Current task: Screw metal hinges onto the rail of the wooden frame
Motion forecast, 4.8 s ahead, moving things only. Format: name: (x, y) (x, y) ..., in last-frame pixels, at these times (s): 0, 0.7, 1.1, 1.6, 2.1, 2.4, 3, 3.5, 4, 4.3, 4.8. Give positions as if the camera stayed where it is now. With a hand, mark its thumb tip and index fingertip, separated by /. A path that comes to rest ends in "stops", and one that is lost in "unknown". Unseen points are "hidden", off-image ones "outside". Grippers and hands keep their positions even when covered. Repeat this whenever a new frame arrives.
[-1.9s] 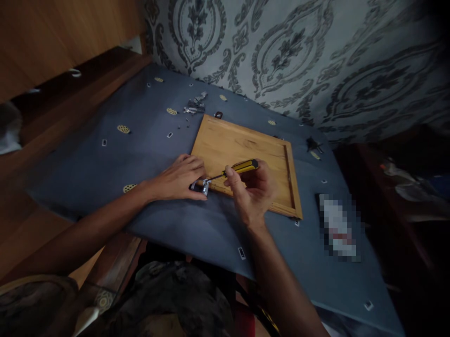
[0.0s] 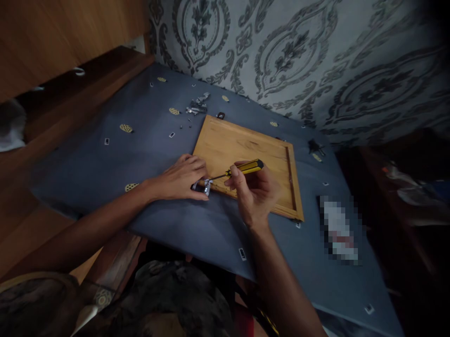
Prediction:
yellow and black screwdriver: (238, 170) (235, 172) (237, 171) (235, 172) (233, 168) (233, 167) (232, 167) (231, 166) (224, 163) stops
right hand: (230, 167)/(232, 169) (226, 170)/(229, 171) (228, 168)/(232, 171) (224, 172)/(228, 171) (223, 168)/(228, 167) (221, 167)/(232, 174) (221, 167)/(235, 179) (221, 167)/(228, 174) (234, 152)/(227, 150) (247, 133)/(223, 156) (254, 123)/(229, 167)

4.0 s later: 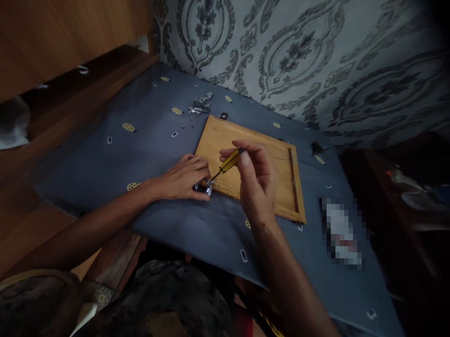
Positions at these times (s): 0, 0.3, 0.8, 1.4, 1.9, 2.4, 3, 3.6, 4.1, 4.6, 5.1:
yellow and black screwdriver: (227, 164) (228, 162) (228, 164) (229, 165) (242, 171) (249, 178) (252, 173) (247, 173) (244, 163) (251, 164) (247, 166)
right hand: (237, 153)/(230, 151) (251, 134)/(226, 157) (259, 124)/(231, 167) (262, 124)/(233, 167) (284, 128)/(252, 177) (298, 143)/(259, 189) (282, 142)/(258, 186) (290, 143)/(247, 184) (238, 153)/(231, 169) (245, 151)/(239, 169) (235, 154)/(236, 170)

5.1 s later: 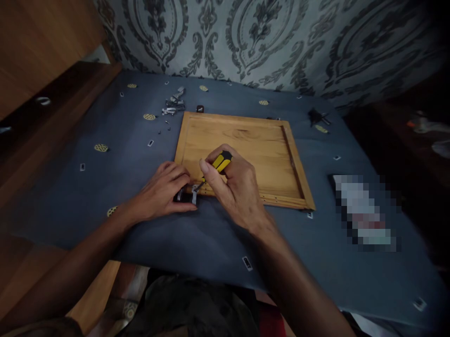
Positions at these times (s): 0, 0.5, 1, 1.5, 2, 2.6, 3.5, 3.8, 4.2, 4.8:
yellow and black screwdriver: (214, 169) (215, 169) (214, 170) (213, 172) (205, 173) (195, 177) (225, 183) (219, 182) (214, 181) (201, 177)
right hand: (193, 160)/(207, 174) (197, 158)/(209, 174) (196, 161)/(207, 174) (197, 165)/(205, 174) (208, 141)/(207, 160) (205, 128)/(216, 181) (255, 142)/(244, 195) (262, 135)/(232, 186) (246, 139)/(228, 188) (212, 142)/(206, 185)

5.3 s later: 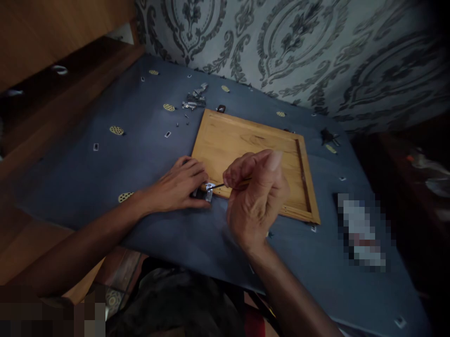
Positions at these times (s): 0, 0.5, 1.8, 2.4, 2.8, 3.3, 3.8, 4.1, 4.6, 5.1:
yellow and black screwdriver: (239, 181) (261, 183) (246, 177) (256, 184) (248, 182) (247, 184) (253, 160) (249, 159) stops
left hand: (211, 204)/(203, 188) (210, 204)/(204, 187) (211, 204)/(206, 187) (209, 204)/(205, 186) (210, 205)/(205, 186) (211, 207)/(206, 182) (174, 140)/(178, 140) (155, 128)/(161, 128) (176, 111)/(172, 106) (183, 107)/(178, 101)
right hand: (275, 150)/(239, 180) (332, 137)/(275, 188) (304, 126)/(267, 182) (310, 144)/(266, 189) (296, 145)/(260, 187) (280, 150)/(256, 188) (298, 138)/(283, 149) (300, 146)/(288, 140) (240, 204)/(227, 199) (223, 208)/(209, 207)

